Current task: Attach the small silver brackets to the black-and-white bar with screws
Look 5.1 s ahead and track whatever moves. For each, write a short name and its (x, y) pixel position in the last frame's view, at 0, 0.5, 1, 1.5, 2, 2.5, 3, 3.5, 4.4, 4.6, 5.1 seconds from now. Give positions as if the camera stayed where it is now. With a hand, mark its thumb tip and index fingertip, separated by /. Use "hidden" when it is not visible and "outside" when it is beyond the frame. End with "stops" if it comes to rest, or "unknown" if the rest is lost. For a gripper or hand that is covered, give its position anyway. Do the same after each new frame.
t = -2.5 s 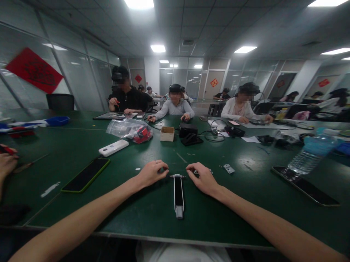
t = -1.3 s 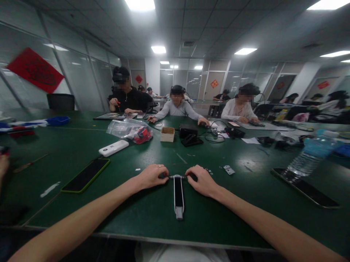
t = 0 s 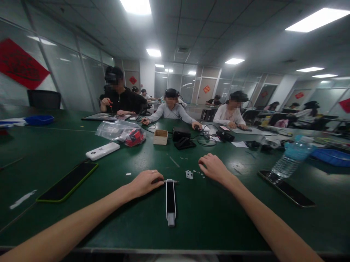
right hand: (200, 165)/(200, 166) (204, 170)/(203, 171) (201, 173)/(200, 175) (202, 175)/(201, 176) (200, 176)/(202, 179) (188, 178)/(188, 178) (179, 184)/(179, 182) stops

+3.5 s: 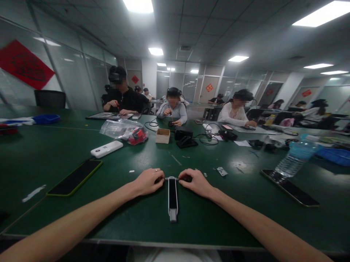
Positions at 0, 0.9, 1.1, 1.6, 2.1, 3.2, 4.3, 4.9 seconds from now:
small silver bracket: (222, 172) (222, 172) (222, 172) (222, 172) (222, 172) (222, 172) (222, 171) (187, 163)
left hand: (163, 180)/(163, 181) (163, 180)/(163, 181) (163, 180)/(163, 181) (163, 180)/(163, 181) (163, 180)/(163, 181) (163, 180)/(163, 181) (163, 178)/(163, 180) (164, 176)/(166, 174)
right hand: (180, 182)/(178, 180) (179, 182)/(178, 179) (179, 181)/(178, 179) (179, 182)/(178, 180) (179, 182)/(178, 180) (178, 182)/(177, 180) (218, 164)/(222, 163) (193, 165)/(189, 166)

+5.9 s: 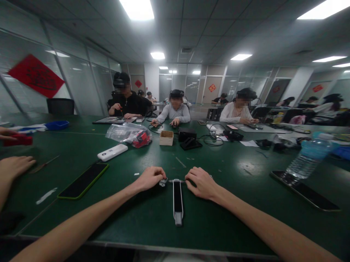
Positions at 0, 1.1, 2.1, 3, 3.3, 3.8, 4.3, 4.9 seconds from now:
small silver bracket: (196, 175) (196, 175) (196, 175) (193, 180) (188, 185) (188, 187) (190, 188) (187, 187)
left hand: (162, 176)/(165, 179) (168, 183)/(169, 181) stops
right hand: (187, 182)/(186, 182) (186, 183)/(185, 184) (202, 162)/(201, 163) (196, 176)/(192, 176) (192, 181)/(185, 182) (188, 182)/(185, 183) (189, 183)/(185, 184) (185, 184)/(183, 182)

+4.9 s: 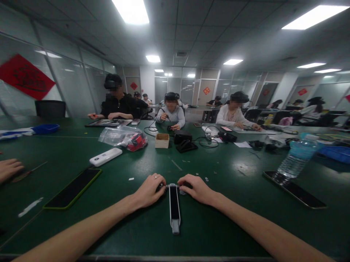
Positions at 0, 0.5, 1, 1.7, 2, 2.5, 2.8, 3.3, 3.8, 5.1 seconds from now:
small silver bracket: (161, 186) (162, 186) (162, 185) (162, 187) (162, 187) (162, 186) (161, 186) (162, 186) (162, 186) (163, 193)
left hand: (164, 187)/(166, 187) (165, 187)/(166, 187) (164, 185)/(165, 186) (164, 186)/(166, 187) (164, 187)/(166, 187) (164, 187)/(166, 188) (164, 188)/(166, 188) (165, 187)/(166, 188) (165, 187)/(166, 187) (173, 200)/(172, 192)
right hand: (181, 188)/(178, 185) (189, 177)/(187, 175) (205, 169)/(203, 168) (192, 174)/(191, 176) (184, 185)/(182, 187) (184, 186)/(180, 187) (183, 188)/(180, 186) (181, 187)/(179, 185) (182, 188)/(180, 184) (177, 191)/(175, 191)

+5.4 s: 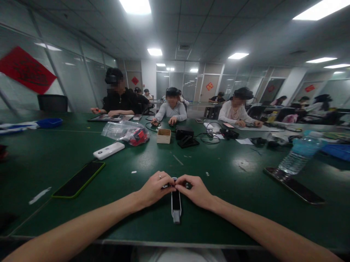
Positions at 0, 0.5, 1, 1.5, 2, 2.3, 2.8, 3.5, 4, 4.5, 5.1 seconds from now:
left hand: (175, 188)/(173, 186) (172, 185)/(173, 183) (171, 184)/(173, 182) (166, 180)/(166, 180) stops
right hand: (176, 186)/(175, 186) (178, 186)/(172, 184) (179, 190)/(172, 183) (186, 177)/(186, 178) (185, 182)/(184, 182) (184, 182)/(183, 182) (184, 182)/(183, 181) (190, 172)/(190, 170) (206, 172)/(206, 173) (191, 174)/(187, 174) (188, 178)/(184, 179)

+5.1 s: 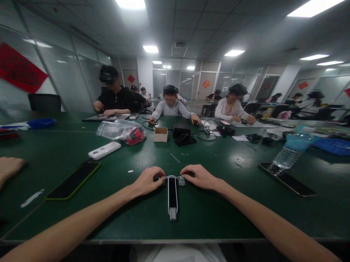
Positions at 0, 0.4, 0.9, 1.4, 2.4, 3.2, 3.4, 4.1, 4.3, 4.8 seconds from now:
right hand: (184, 176)/(180, 177) (182, 178)/(181, 177) (183, 177)/(180, 178) (182, 177)/(180, 178) (180, 179)/(180, 179) (181, 177)/(179, 179) (184, 174)/(180, 176) (184, 176)/(180, 179) (189, 170)/(185, 171) (206, 173)/(202, 170)

